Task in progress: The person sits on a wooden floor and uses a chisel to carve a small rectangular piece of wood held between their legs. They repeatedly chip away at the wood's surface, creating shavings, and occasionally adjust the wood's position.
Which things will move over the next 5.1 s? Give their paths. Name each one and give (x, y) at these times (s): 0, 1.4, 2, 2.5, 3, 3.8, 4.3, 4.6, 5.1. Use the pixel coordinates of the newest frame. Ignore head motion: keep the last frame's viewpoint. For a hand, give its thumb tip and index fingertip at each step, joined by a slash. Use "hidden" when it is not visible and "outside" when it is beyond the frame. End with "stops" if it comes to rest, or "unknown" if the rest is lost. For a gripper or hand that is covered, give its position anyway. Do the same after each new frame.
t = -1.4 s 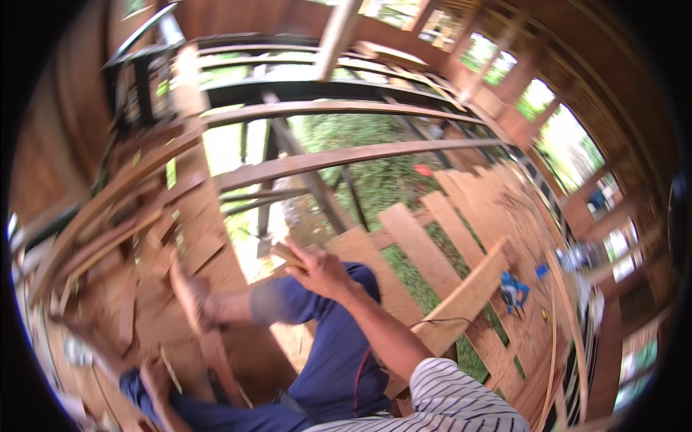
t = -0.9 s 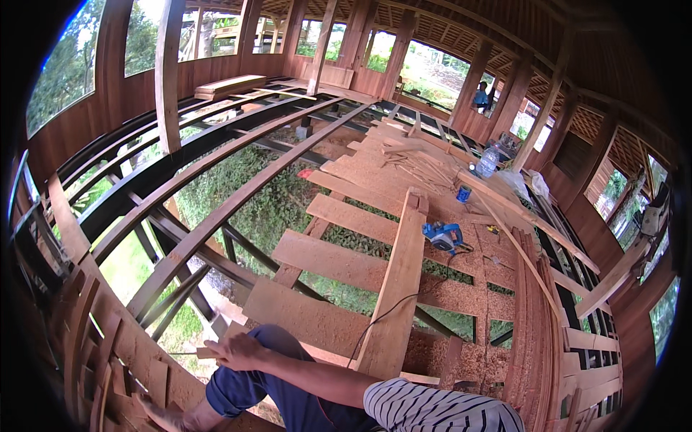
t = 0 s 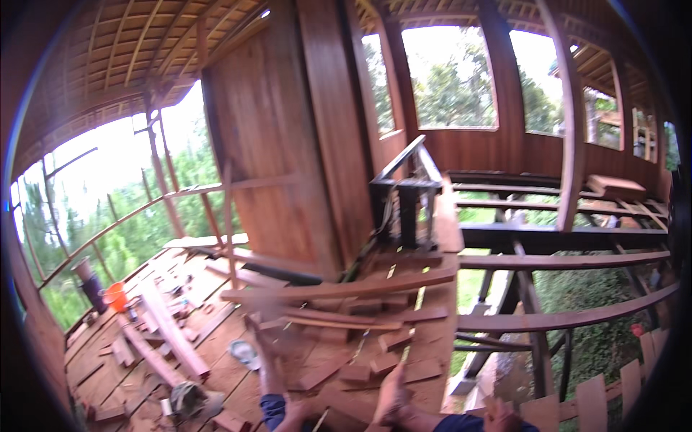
metal file with wooden handle: hidden hidden hidden hidden (473, 427) outside outside outside outside
left hand: (338, 412)/(328, 408) (332, 421)/(324, 417) (240, 373)/(218, 377) (81, 360)/(69, 369) outside outside outside outside outside
right hand: (488, 415)/(500, 402) (457, 416)/(467, 397) (481, 420)/(493, 400) (504, 410)/(516, 392) outside/(480, 429) outside outside outside outside

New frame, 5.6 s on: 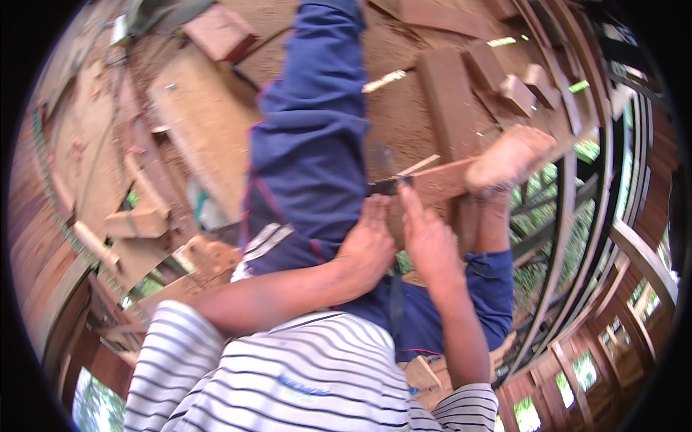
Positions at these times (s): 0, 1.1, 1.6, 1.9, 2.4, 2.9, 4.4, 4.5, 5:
metal file with wooden handle: (401, 192) (436, 215) (417, 217) (411, 217) (424, 216) (412, 216) (403, 208) (394, 184) (409, 211)
right hand: (409, 221)/(407, 187) (432, 237)/(446, 208) (420, 247)/(431, 216) (419, 246)/(425, 215) (427, 245)/(436, 218) (415, 245)/(425, 210) (401, 236)/(411, 202) (400, 214)/(408, 181) (410, 241)/(417, 208)

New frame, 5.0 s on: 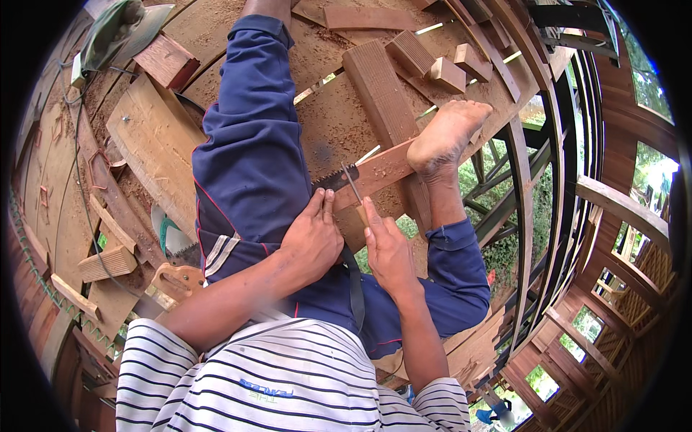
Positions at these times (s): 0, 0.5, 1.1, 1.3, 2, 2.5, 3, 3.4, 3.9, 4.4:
metal file with wooden handle: (360, 202) (350, 195) (357, 207) (354, 203) (360, 193) (358, 203) (365, 176) (355, 205) (362, 155) (359, 204)
left hand: (330, 243)/(327, 208) (326, 256)/(325, 215) (330, 250)/(327, 206) (328, 250)/(325, 208) (331, 256)/(327, 204) stops
right hand: (367, 231)/(366, 197) (353, 234)/(351, 196) (361, 234)/(364, 198) (358, 237)/(359, 201) (369, 219)/(371, 181) (361, 234)/(363, 195) (374, 209)/(377, 169) (364, 237)/(362, 202) (366, 185)/(368, 149) (365, 235)/(364, 201)

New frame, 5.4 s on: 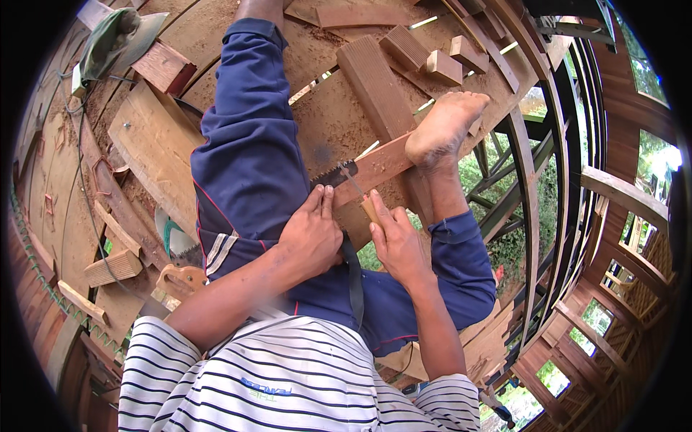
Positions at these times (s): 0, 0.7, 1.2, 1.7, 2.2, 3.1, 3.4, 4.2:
metal file with wooden handle: (364, 199) (351, 171) (358, 203) (356, 203) (335, 154) (356, 206) (336, 174) (361, 206)
right hand: (372, 228)/(374, 192) (353, 202)/(362, 157) (364, 232)/(364, 197) (365, 232)/(367, 194) (348, 182)/(351, 144) (363, 230)/(364, 194) (343, 194)/(343, 157) (364, 229)/(370, 191)

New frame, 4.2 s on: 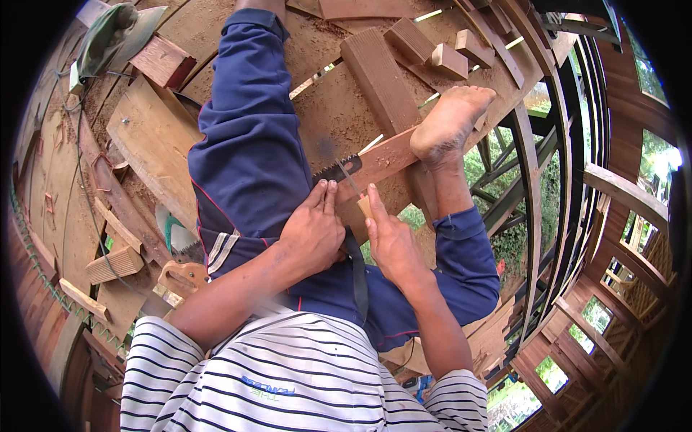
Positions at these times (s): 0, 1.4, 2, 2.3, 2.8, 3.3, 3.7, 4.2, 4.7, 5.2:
metal file with wooden handle: (361, 198) (346, 182) (353, 192) (351, 199) (351, 151) (354, 199) (351, 203) (368, 160) (352, 198) (351, 143)
right hand: (366, 220)/(370, 182) (354, 207)/(354, 171) (361, 221)/(363, 185) (356, 226)/(356, 191) (356, 184)/(357, 148) (360, 228)/(361, 193) (360, 233)/(360, 196) (374, 191)/(377, 152) (359, 229)/(356, 194) (359, 179)/(357, 143)

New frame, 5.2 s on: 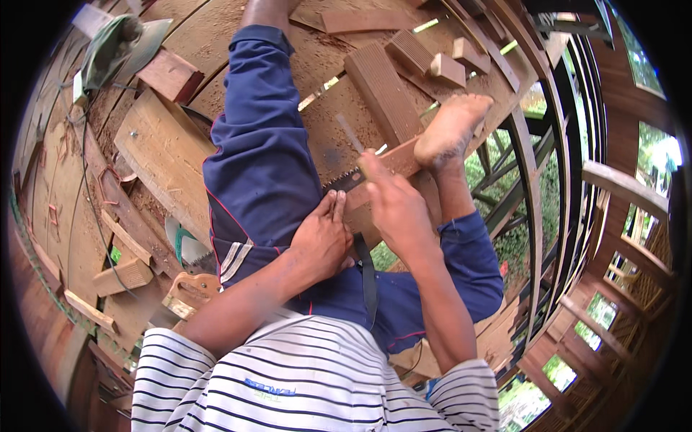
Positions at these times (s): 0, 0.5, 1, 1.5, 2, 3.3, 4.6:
metal file with wooden handle: (363, 156) (366, 203) (365, 207) (349, 182) (365, 201) (369, 207) (384, 194)
left hand: (346, 264)/(338, 220) (343, 258)/(333, 213) (344, 259)/(333, 214) (346, 262)/(335, 218) (343, 257)/(332, 219) (346, 256)/(333, 213) (346, 239)/(336, 216)
right hand: (371, 191)/(369, 155) (372, 230)/(384, 195) (370, 234)/(382, 201) (356, 210)/(366, 187) (360, 231)/(367, 209) (372, 229)/(385, 200) (388, 221)/(400, 191)

